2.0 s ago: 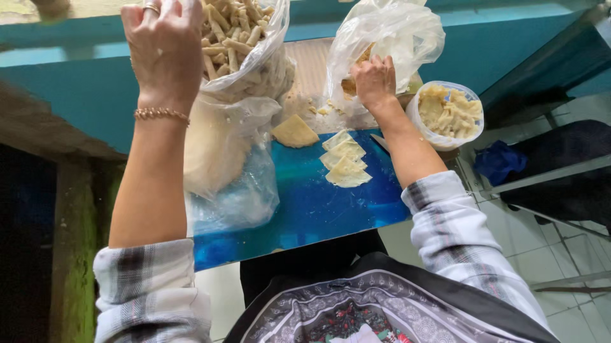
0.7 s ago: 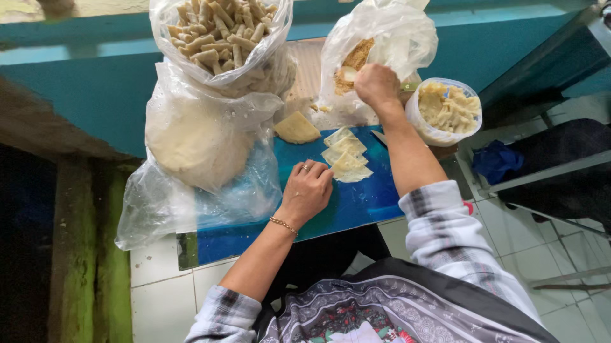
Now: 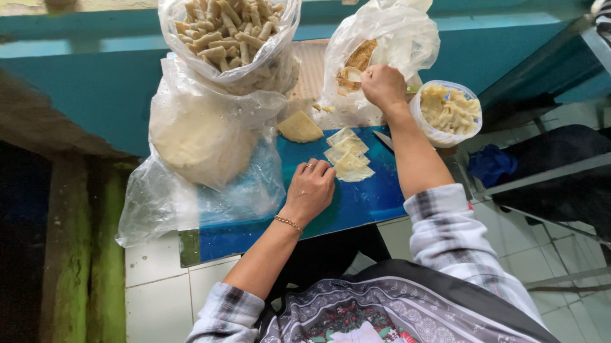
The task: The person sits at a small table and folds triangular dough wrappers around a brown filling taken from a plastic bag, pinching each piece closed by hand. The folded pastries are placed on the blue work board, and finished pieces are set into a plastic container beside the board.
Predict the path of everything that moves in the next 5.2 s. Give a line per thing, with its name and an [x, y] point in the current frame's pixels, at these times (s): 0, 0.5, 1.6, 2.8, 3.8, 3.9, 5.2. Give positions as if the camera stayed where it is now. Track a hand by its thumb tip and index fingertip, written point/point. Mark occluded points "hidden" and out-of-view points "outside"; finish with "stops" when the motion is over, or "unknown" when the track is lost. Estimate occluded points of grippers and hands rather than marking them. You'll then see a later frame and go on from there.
small white plastic spoon: [355, 76] [371, 165] [356, 82] stops
triangular dough wrapper: [353, 170] [366, 179] [352, 174] [360, 175] [361, 206] [361, 210] [356, 206]
left hand: [329, 180]/[329, 178] [338, 179]/[346, 168] [335, 180]/[328, 175] [340, 181]/[344, 179] [345, 217]/[344, 213] [345, 221]/[345, 218] [336, 214]/[340, 211]
right hand: [362, 72]/[363, 77] [379, 164]/[381, 163] [366, 135]/[372, 135] [357, 184]/[353, 176] [351, 214]/[353, 211] [351, 214]/[354, 211] [348, 205]/[351, 202]

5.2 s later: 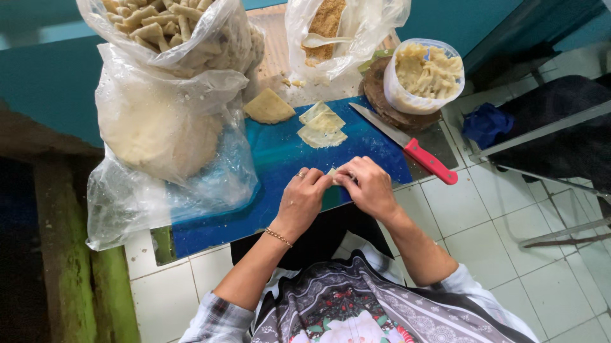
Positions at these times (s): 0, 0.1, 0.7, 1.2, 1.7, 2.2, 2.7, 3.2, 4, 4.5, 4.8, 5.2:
small white plastic spoon: [321, 40] [321, 40] [321, 40] [321, 40] [321, 30] [330, 45] [344, 112] [332, 127] [322, 22] stops
triangular dough wrapper: [332, 175] [336, 174] [327, 171] [249, 104] [150, 19] hidden hidden hidden hidden hidden hidden hidden
triangular dough wrapper: [323, 133] [323, 133] [323, 133] [323, 133] [323, 133] [323, 133] [328, 128] [328, 130] [330, 128] [330, 125] [330, 126] [335, 128]
left hand: [325, 187]/[328, 183] [323, 183]/[326, 182] [318, 177]/[325, 161] [304, 149]/[296, 152] [121, 19]/[127, 22] [270, 112]/[278, 100] [313, 157]/[314, 145] [306, 145]/[308, 136] [312, 133]/[304, 127] [315, 128]/[310, 124] [319, 134]/[313, 121] [327, 140]/[326, 126]
right hand: [336, 176]/[339, 173] [339, 179]/[341, 172] [333, 194]/[332, 168] [337, 148]/[334, 128] [330, 19]/[330, 20] [343, 40]/[342, 44] [357, 109]/[357, 109] [354, 128]/[349, 119] [344, 119]/[353, 117] [346, 131]/[356, 126] [341, 127]/[349, 125] [334, 144]/[338, 128]

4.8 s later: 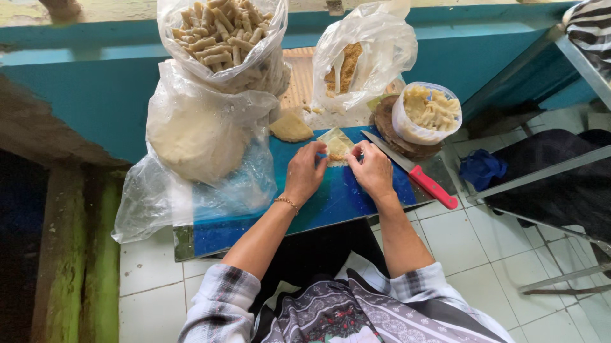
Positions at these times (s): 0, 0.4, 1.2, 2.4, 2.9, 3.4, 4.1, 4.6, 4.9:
triangular dough wrapper: [337, 153] [342, 154] [335, 147] [343, 173] [345, 178] stops
left hand: [327, 159]/[323, 148] [334, 165]/[334, 153] [317, 153]/[327, 146] [336, 177]/[333, 174] [339, 188]/[337, 189] [336, 188]/[341, 183] [336, 185]/[341, 182] stops
right hand: [347, 156]/[354, 154] [340, 169]/[345, 155] [340, 154]/[335, 153] [343, 187]/[344, 181] [346, 189]/[349, 183] [347, 186]/[347, 180] [415, 140]/[420, 129] [357, 180]/[341, 172] [357, 178]/[349, 167]

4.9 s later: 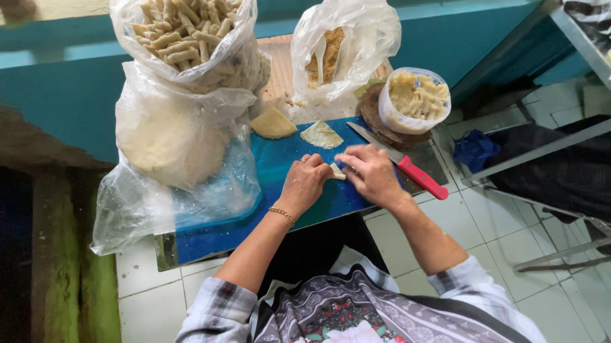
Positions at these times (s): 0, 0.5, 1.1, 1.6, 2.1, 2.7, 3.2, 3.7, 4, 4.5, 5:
small white plastic spoon: [320, 52] [320, 52] [320, 52] [320, 52] [320, 52] hidden hidden [329, 49] [342, 86] [337, 175] [346, 124]
triangular dough wrapper: [337, 172] [328, 168] [206, 61] hidden hidden hidden hidden hidden hidden hidden hidden
triangular dough wrapper: [322, 135] [322, 135] [316, 131] [322, 122] [321, 169] [329, 177] stops
left hand: [330, 175]/[328, 177] [321, 170]/[324, 167] [239, 73]/[235, 67] [316, 141]/[315, 118] [309, 180]/[305, 179] [319, 191]/[312, 191] [322, 188]/[311, 191] [319, 186]/[309, 190] [309, 181]/[306, 180] [320, 189]/[327, 179] [308, 183]/[305, 178]
right hand: [348, 171]/[338, 161] [338, 179]/[333, 162] [323, 152]/[323, 143] [326, 121]/[326, 118] [332, 189]/[326, 183] [317, 56]/[329, 47] [330, 48]/[339, 45] [340, 47]/[340, 50] [361, 90]/[360, 92] [350, 179]/[348, 172] [365, 123]/[364, 122]

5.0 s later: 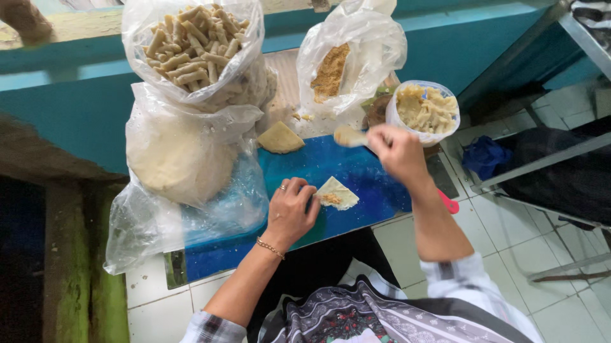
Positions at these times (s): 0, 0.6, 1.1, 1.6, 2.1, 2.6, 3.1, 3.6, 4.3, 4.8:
small white plastic spoon: [354, 138] [322, 89] stops
triangular dough wrapper: [336, 194] [339, 194] [338, 193] [336, 193] [333, 185] [332, 183] [332, 195] [335, 193] [331, 192] [327, 174]
left hand: [316, 198]/[314, 193] [323, 199]/[317, 197] [326, 207]/[325, 199] [327, 204]/[325, 201] [325, 198]/[326, 196] [326, 191]/[323, 190] [330, 210]/[331, 206] [329, 201]/[326, 200] [324, 198]/[328, 196] [310, 190]/[312, 187]
right hand: [373, 137]/[371, 135] [354, 165]/[360, 163] [349, 200]/[355, 190] [344, 197]/[349, 187] [334, 198]/[334, 194] [331, 199]/[334, 192] [336, 203]/[341, 200] [335, 201]/[337, 197] [341, 204]/[334, 190] [330, 179]/[329, 167]

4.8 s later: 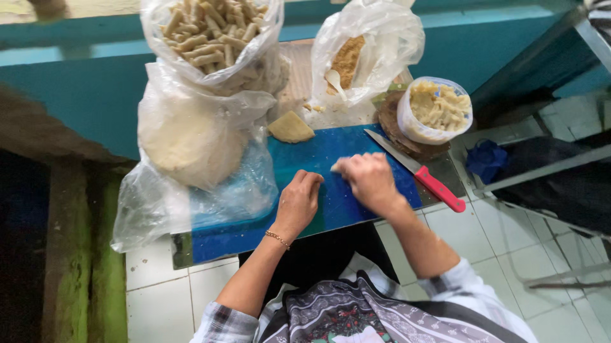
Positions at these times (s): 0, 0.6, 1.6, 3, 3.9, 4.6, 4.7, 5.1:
small stack of dough wrappers: hidden [283, 126] [325, 122] [311, 170] [321, 172] [323, 191] [321, 193] [318, 195]
triangular dough wrapper: hidden hidden hidden hidden hidden [336, 197] [336, 196] [350, 145]
left hand: [318, 182]/[320, 180] [322, 185]/[324, 182] [313, 134]/[313, 128] [301, 168]/[310, 163] [324, 173]/[320, 177] [321, 186]/[314, 180] [320, 186]/[314, 183] [313, 185]/[306, 182]
right hand: [338, 172]/[338, 161] [287, 127]/[287, 121] [330, 121]/[329, 117] [340, 151]/[338, 142] [332, 184]/[334, 172] [336, 187]/[330, 180] [336, 187]/[330, 182] [361, 136]/[356, 131]

